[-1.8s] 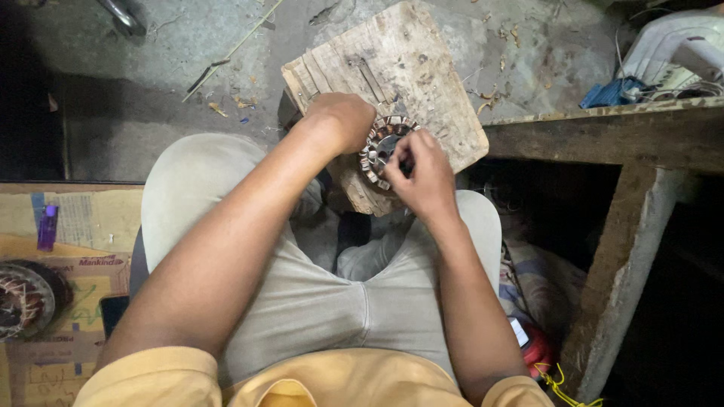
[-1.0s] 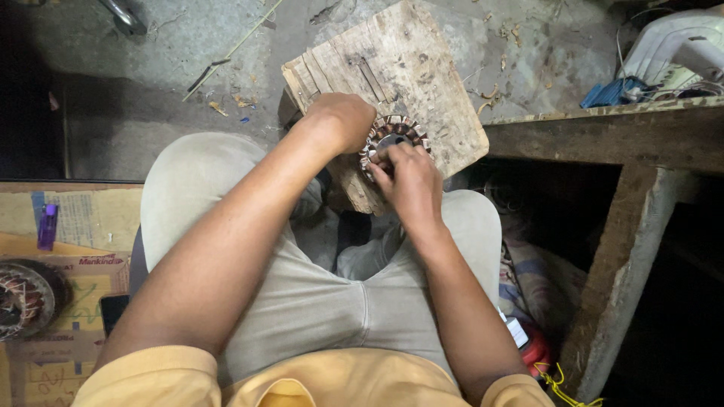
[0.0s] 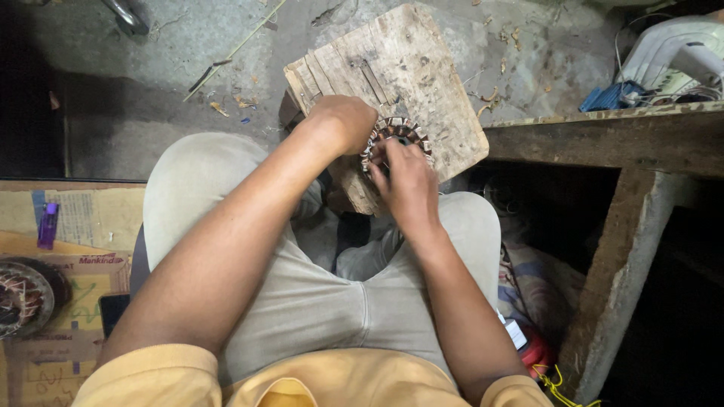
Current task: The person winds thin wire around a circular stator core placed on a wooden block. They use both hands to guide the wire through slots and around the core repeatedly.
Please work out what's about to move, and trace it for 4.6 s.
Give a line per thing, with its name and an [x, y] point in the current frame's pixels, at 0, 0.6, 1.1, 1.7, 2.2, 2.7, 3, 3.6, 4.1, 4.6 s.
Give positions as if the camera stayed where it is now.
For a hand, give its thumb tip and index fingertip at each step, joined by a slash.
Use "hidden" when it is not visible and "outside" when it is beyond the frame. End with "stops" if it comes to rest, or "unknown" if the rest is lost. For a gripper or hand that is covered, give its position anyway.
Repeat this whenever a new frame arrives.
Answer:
thin white wire: [381, 160] [379, 160] [389, 157] [383, 159] [378, 158] [377, 157] [376, 156] [375, 154] [396, 160] [389, 160]
right hand: [372, 166]/[380, 152] [396, 152]/[393, 135] [398, 154]/[397, 154] [397, 153]/[392, 140] [377, 163]/[378, 154] [376, 159]/[384, 154] [373, 167]/[376, 151] [374, 157]/[376, 138] [421, 146]/[427, 133] [399, 141]/[401, 135]

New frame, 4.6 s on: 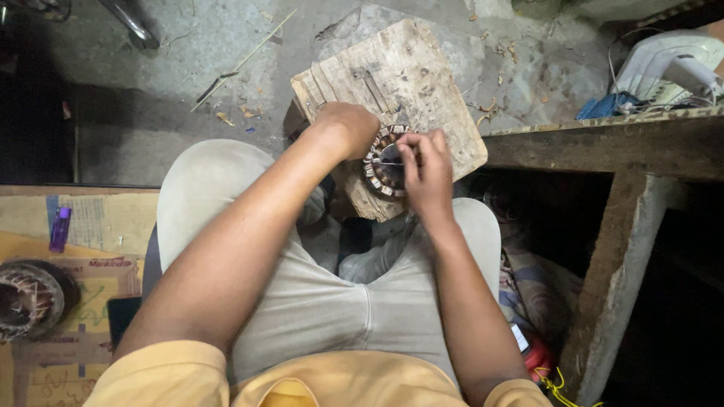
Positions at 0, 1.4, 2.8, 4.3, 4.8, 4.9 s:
thin white wire: [390, 164] [420, 165] [410, 169] hidden [409, 157] [393, 160]
right hand: [400, 146]/[402, 141] [479, 132]/[460, 158] [465, 132]/[470, 146] [373, 164]/[374, 145] [440, 145]/[454, 127] [410, 155]/[414, 144]

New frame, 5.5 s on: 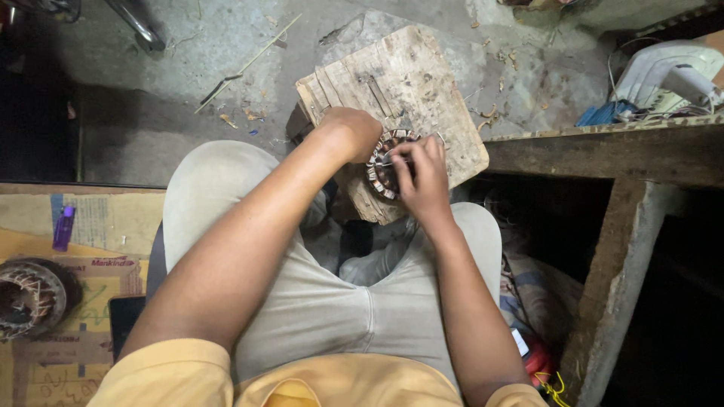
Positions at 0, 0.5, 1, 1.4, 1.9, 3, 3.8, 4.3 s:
thin white wire: [385, 164] [391, 164] [382, 167] [427, 167] [378, 167] hidden [387, 173] [379, 166]
right hand: [394, 158]/[396, 153] [402, 156]/[402, 152] [384, 168]/[395, 170] [491, 134]/[472, 162] [384, 169]/[383, 160] [384, 167]/[386, 156] [413, 158]/[411, 162] [378, 171]/[388, 166]

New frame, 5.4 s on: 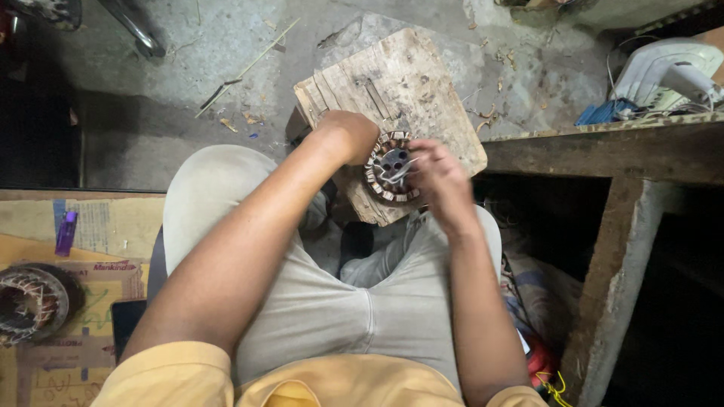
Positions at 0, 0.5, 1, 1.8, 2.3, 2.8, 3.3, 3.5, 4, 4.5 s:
thin white wire: [394, 174] [380, 169] [388, 167] [400, 174] [426, 153] [405, 166] [385, 168] [383, 168] [380, 168] [377, 167]
right hand: [419, 161]/[415, 150] [387, 169]/[388, 160] [404, 160]/[410, 156] [447, 147]/[430, 181] [481, 138]/[489, 155] [451, 140]/[508, 125] [397, 160]/[410, 149] [373, 169]/[385, 156] [373, 165]/[377, 143] [391, 161]/[394, 150]

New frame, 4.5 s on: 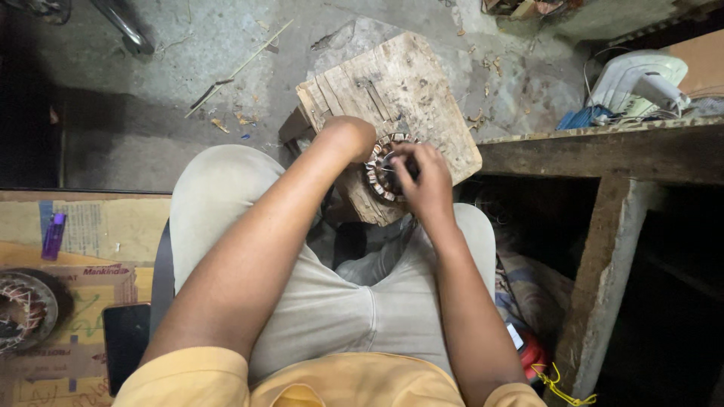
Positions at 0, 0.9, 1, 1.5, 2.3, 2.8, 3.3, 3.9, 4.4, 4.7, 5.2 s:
thin white wire: [382, 166] [392, 171] [380, 167] [388, 170] [377, 171] [388, 165] [394, 174] [384, 188] [375, 201] stops
left hand: [355, 153]/[357, 150] [359, 150]/[358, 147] [358, 150]/[358, 148] [358, 143]/[358, 141] [376, 144]/[363, 140] [371, 138]/[365, 136] [415, 135]/[409, 148] [395, 32]/[408, 56] [371, 148]/[362, 136] [369, 151]/[359, 141] [369, 161]/[362, 172]
right hand: [396, 160]/[399, 149] [381, 167]/[389, 159] [375, 169]/[384, 164] [397, 154]/[403, 161] [376, 177]/[397, 164] [401, 153]/[399, 162] [394, 164]/[406, 156] [365, 169]/[375, 154] [380, 206]/[385, 191] [368, 198]/[391, 148] [401, 172]/[404, 161]

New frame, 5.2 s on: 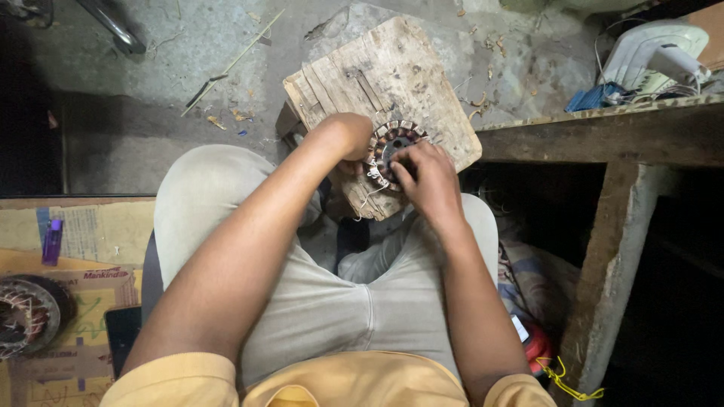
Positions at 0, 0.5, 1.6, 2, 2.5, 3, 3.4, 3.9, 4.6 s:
left hand: [362, 158]/[355, 169] [356, 161]/[350, 166] [359, 141]/[357, 136] [357, 137]/[356, 137] stops
right hand: [394, 168]/[397, 157] [381, 166]/[389, 161] [383, 168]/[386, 151] [380, 164]/[383, 146] [386, 161]/[393, 147] [386, 160]/[388, 139] [385, 164]/[389, 150] [379, 164]/[381, 138] [385, 166]/[387, 146]

